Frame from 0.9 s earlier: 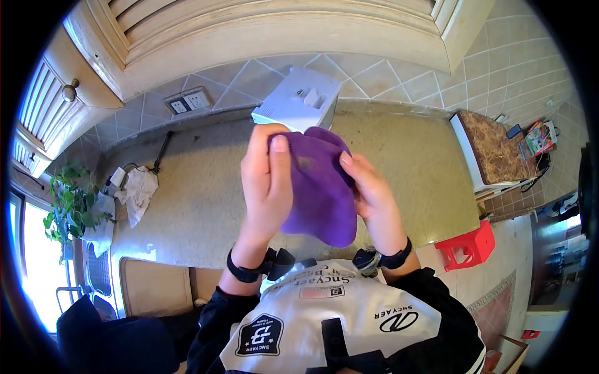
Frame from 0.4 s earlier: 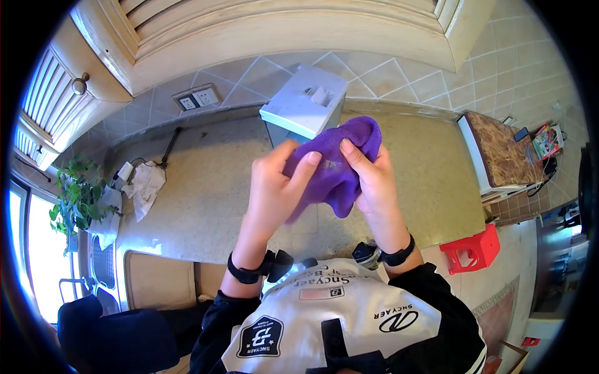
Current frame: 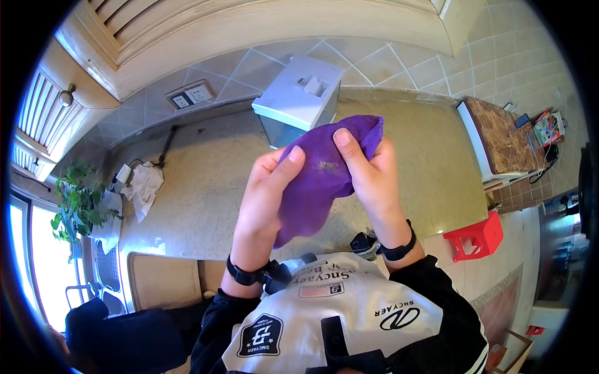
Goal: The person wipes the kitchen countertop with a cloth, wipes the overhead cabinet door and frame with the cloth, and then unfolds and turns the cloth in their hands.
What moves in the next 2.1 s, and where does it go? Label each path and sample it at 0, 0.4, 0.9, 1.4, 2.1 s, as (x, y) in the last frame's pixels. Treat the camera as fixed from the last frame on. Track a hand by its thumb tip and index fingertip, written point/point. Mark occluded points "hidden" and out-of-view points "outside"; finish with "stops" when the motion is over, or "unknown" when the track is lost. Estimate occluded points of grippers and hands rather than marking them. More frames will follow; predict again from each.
purple cloth: (319, 176) (333, 179) (325, 176) (332, 145) (407, 96)
left hand: (299, 151)/(319, 150) (303, 151)/(330, 147) (291, 141)/(320, 136) (315, 116)/(321, 123) (371, 127)/(393, 98)
right hand: (338, 133)/(329, 133) (345, 133)/(335, 130) (337, 127)/(324, 125) (352, 142)/(335, 121) (406, 110)/(403, 82)

